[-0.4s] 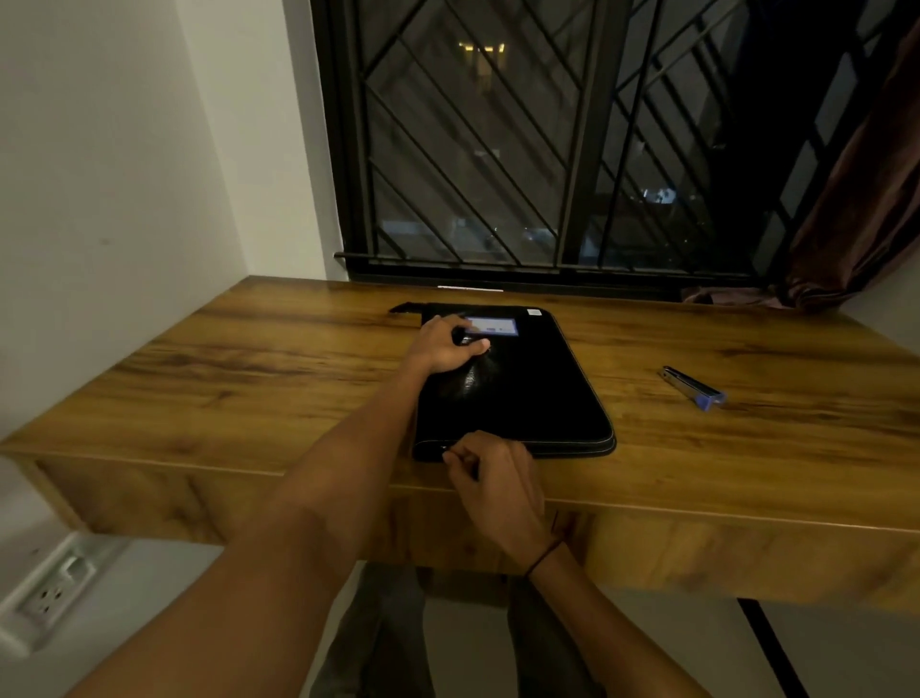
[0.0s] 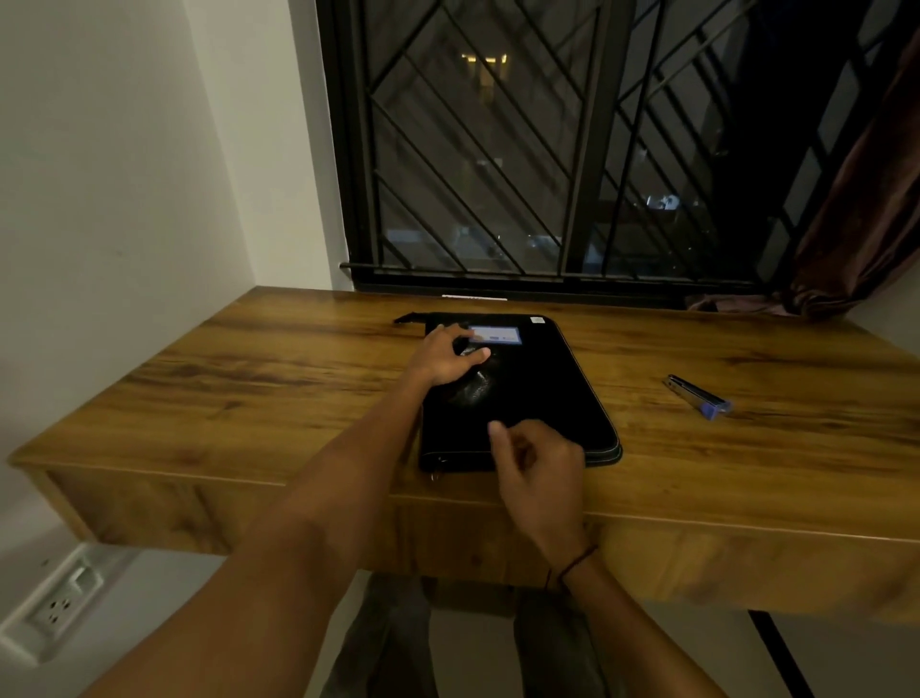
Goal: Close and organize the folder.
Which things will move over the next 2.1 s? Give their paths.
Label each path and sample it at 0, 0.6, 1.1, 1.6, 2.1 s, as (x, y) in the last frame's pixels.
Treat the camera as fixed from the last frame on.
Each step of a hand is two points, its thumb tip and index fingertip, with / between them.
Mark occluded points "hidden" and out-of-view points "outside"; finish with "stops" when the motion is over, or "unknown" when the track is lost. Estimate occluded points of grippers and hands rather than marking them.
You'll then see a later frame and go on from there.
black zippered folder: (512, 386) (502, 387) (407, 368) (294, 332) (262, 322)
left hand: (487, 352)/(474, 335) (494, 376)/(467, 346) (405, 370)/(387, 343) (289, 335)/(287, 324) (241, 327)/(250, 314)
right hand: (495, 423)/(498, 452) (560, 402)/(574, 395) (450, 390)/(467, 375) (318, 355)/(354, 332) (276, 360)/(290, 328)

